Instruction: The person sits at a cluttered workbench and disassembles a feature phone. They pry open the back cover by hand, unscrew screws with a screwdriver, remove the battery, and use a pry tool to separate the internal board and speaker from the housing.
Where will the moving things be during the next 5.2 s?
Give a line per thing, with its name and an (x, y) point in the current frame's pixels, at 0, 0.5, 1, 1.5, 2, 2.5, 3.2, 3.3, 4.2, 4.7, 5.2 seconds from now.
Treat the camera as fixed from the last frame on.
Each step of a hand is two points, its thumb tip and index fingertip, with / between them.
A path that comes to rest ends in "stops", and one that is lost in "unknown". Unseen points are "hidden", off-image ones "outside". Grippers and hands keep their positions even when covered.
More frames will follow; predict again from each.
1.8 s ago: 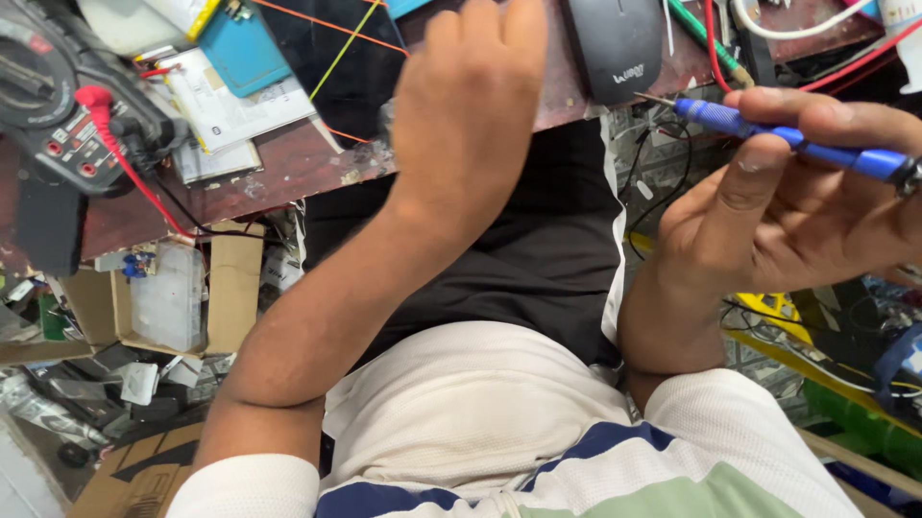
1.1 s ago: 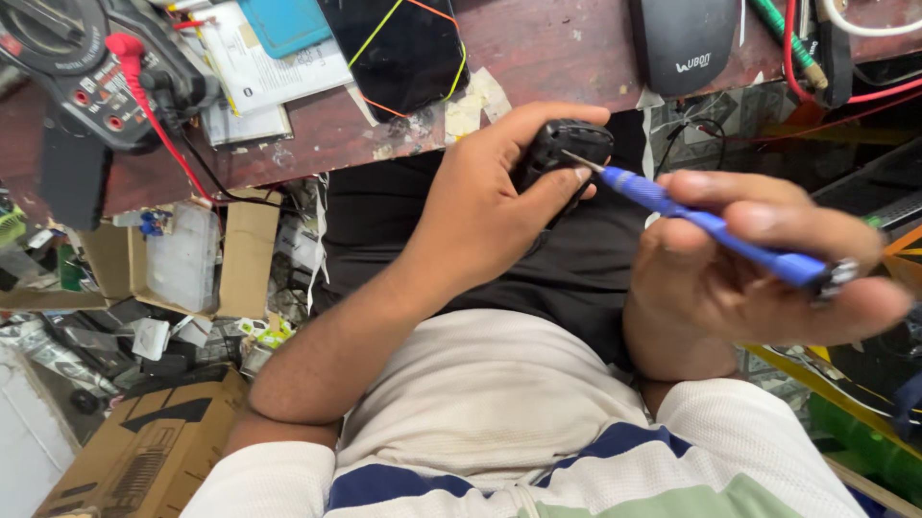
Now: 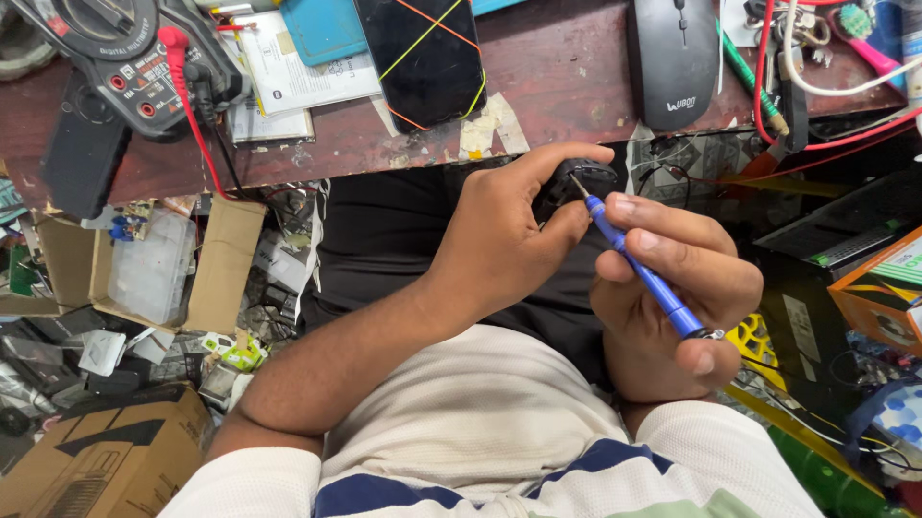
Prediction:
black feature phone: (576, 187) (576, 188) (583, 181) (583, 187) (592, 198) (588, 194) (558, 202) (557, 173) (506, 150) (554, 214) (553, 218)
blue screwdriver: (643, 266) (678, 215) (670, 178) (665, 191) (679, 210) (682, 203) (789, 192) (802, 190) (770, 187) (689, 291) (630, 323)
left hand: (583, 208)/(602, 153) (584, 200)/(597, 149) (605, 189)/(607, 145) (607, 194)/(607, 146) (609, 208)/(612, 151) (608, 204)/(608, 147) (562, 181)/(574, 123) (548, 166)/(561, 97) (494, 111)/(521, 47) (529, 169)/(590, 138) (527, 176)/(589, 146)
right hand: (597, 258)/(695, 331) (620, 208)/(752, 234) (682, 206)/(776, 177) (678, 204)/(816, 194) (677, 208)/(862, 239) (690, 220)/(893, 249) (799, 200)/outside (808, 198)/outside (775, 191)/outside (661, 314)/(795, 370) (606, 347)/(739, 403)

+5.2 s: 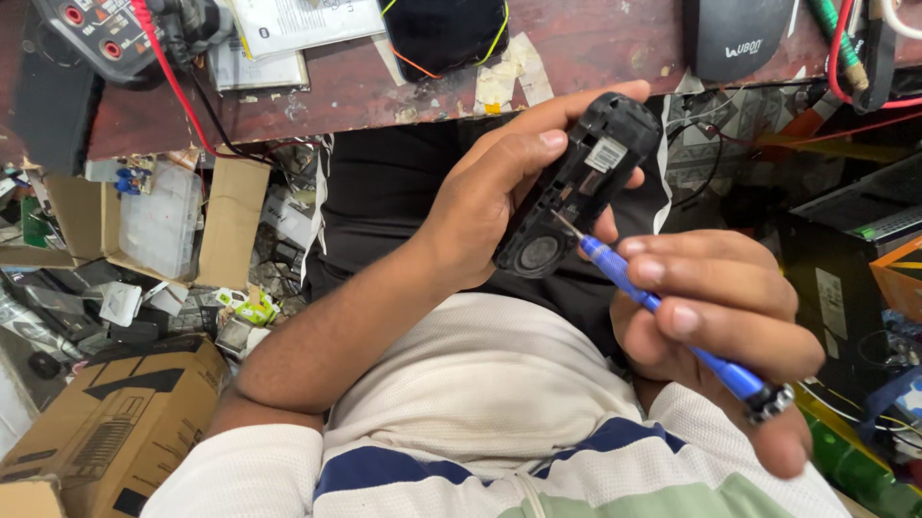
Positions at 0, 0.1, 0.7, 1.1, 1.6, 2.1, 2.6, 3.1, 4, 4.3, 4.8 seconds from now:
black feature phone: (579, 186) (575, 182) (572, 170) (565, 166) (576, 176) (580, 175) (576, 160) (563, 167) (538, 182) (533, 179) (530, 180)
blue screwdriver: (666, 314) (657, 305) (656, 264) (659, 250) (664, 242) (663, 216) (659, 222) (715, 259) (720, 274) (657, 291) (692, 275)
left hand: (553, 135)/(627, 100) (551, 135)/(621, 96) (539, 135)/(598, 70) (525, 128)/(580, 64) (542, 126)/(603, 72) (542, 125)/(604, 79) (536, 117)/(595, 66) (514, 135)/(565, 70) (478, 159)/(530, 65) (487, 169)/(516, 70) (472, 171)/(515, 71)
right hand: (634, 337)/(795, 417) (619, 324)/(774, 414) (599, 263)/(761, 327) (606, 252)/(762, 300) (667, 237)/(880, 257) (652, 232)/(861, 263) (631, 236)/(902, 276) (692, 258)/(911, 286) (681, 249)/outside (584, 251)/(733, 364) (659, 295)/(777, 329)

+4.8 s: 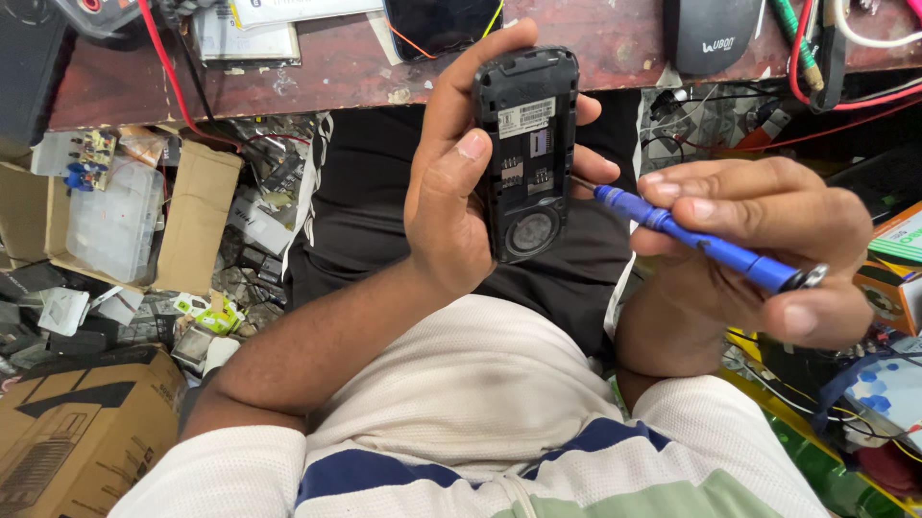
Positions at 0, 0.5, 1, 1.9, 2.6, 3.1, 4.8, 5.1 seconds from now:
black feature phone: (527, 154) (542, 157) (542, 147) (541, 137) (543, 135) (541, 125) hidden (557, 25)
blue screwdriver: (689, 237) (702, 203) (686, 189) (676, 176) (666, 177) (718, 151) (823, 41) (798, 116)
left hand: (474, 139)/(513, 48) (496, 129)/(532, 52) (501, 117)/(539, 49) (498, 103)/(535, 38) (499, 97)/(538, 32) (493, 85)/(533, 15) unknown
right hand: (654, 262)/(773, 278) (661, 234)/(748, 215) (688, 219)/(803, 188) (684, 176)/(862, 157) (646, 164)/(863, 144) (718, 147)/(918, 115) (853, 39)/(908, 34) (831, 132)/(910, 111)

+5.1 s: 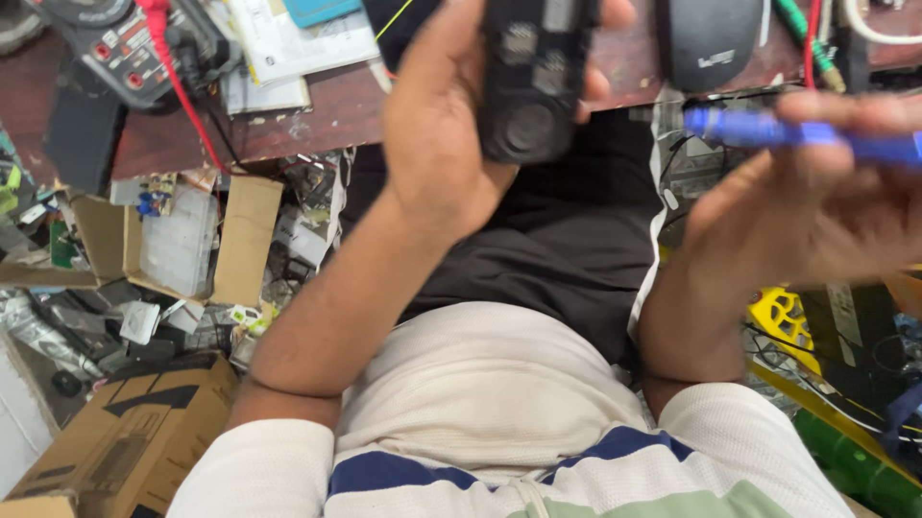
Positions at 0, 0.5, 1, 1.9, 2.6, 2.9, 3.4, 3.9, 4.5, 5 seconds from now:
black feature phone: (534, 65) (541, 109) (535, 117) (528, 116) (502, 124) (494, 123) (496, 126) (496, 123) (505, 121) (505, 116)
blue screwdriver: (792, 135) (605, 294) (575, 286) (598, 260) (684, 305) (675, 292) (624, 262) (626, 255) (638, 234) (646, 207)
left hand: outside/(561, 16) (454, 49)/(560, 77) (433, 59)/(548, 78) (420, 81)/(532, 87) (377, 78)/(507, 77) (371, 75)/(499, 87) (373, 86)/(502, 96) (409, 80)/(512, 100) (422, 77)/(524, 100) (431, 68)/(525, 79)
right hand: (825, 152)/(915, 126) (581, 312)/(677, 359) (555, 289)/(660, 378) (560, 255)/(691, 301) (665, 314)/(771, 308) (655, 300)/(797, 342) (602, 269)/(734, 337) (593, 253)/(736, 311) (648, 227)/(840, 240) (657, 201)/(848, 190)

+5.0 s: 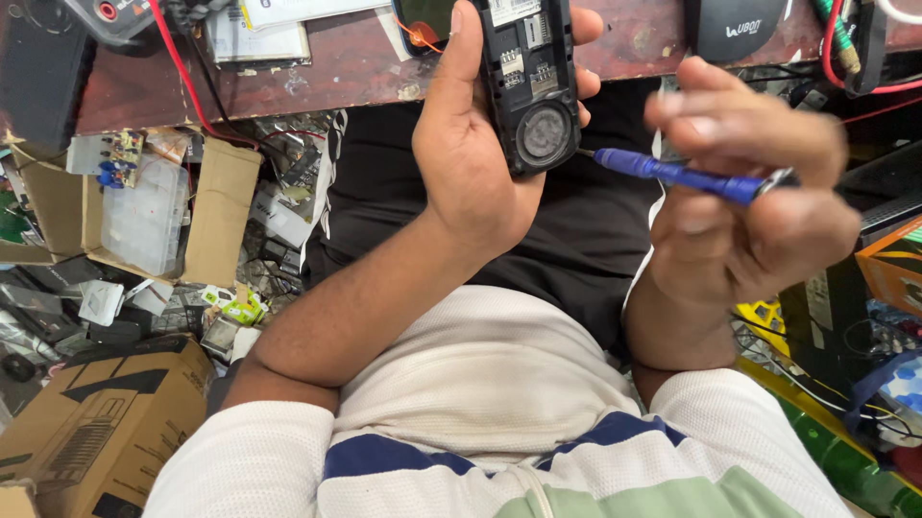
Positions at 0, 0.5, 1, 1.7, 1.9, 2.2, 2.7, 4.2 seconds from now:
black feature phone: (527, 75) (526, 64) (526, 61) (704, 19) outside outside outside (574, 25)
blue screwdriver: (680, 174) (692, 141) (776, 161) (875, 104) (895, 103) (888, 93) (792, 116) (753, 114)
left hand: (450, 17)/(552, 35) (449, 10)/(552, 28) (440, 7)/(557, 23) (650, 62)/outside (615, 36)/outside (612, 9)/outside outside (513, 2)/outside
right hand: (689, 168)/(907, 153) (690, 153)/(914, 138) (794, 163)/outside outside outside outside (787, 119)/outside (743, 119)/outside

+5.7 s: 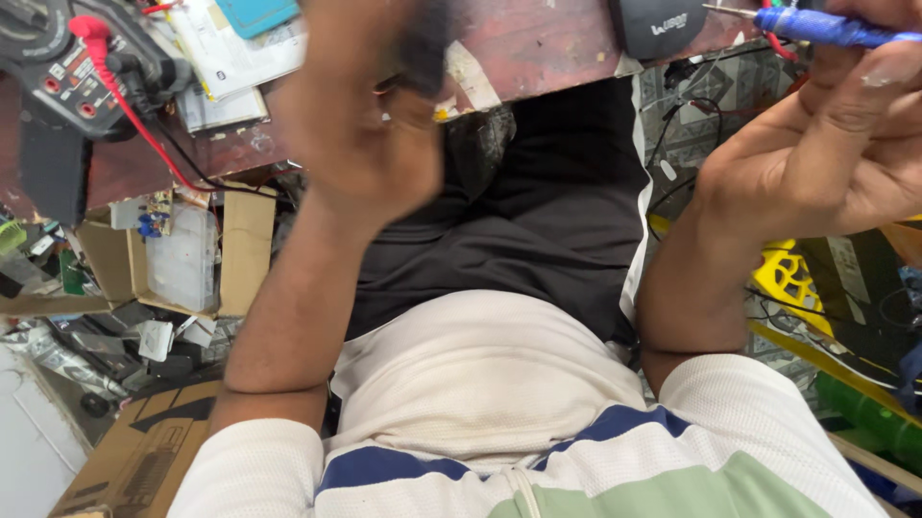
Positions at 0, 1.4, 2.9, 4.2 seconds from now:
black feature phone: (421, 43) (395, 55) (412, 106) (438, 80)
blue screwdriver: (836, 29) (671, 101) (654, 231) (600, 206)
left hand: (453, 70)/(431, 5) (297, 81)/(327, 0) (374, 167)/(364, 44) (372, 95)/(399, 21)
right hand: (886, 58)/(861, 48) (717, 110)/(807, 68) (638, 236)/(744, 288) (632, 213)/(738, 203)

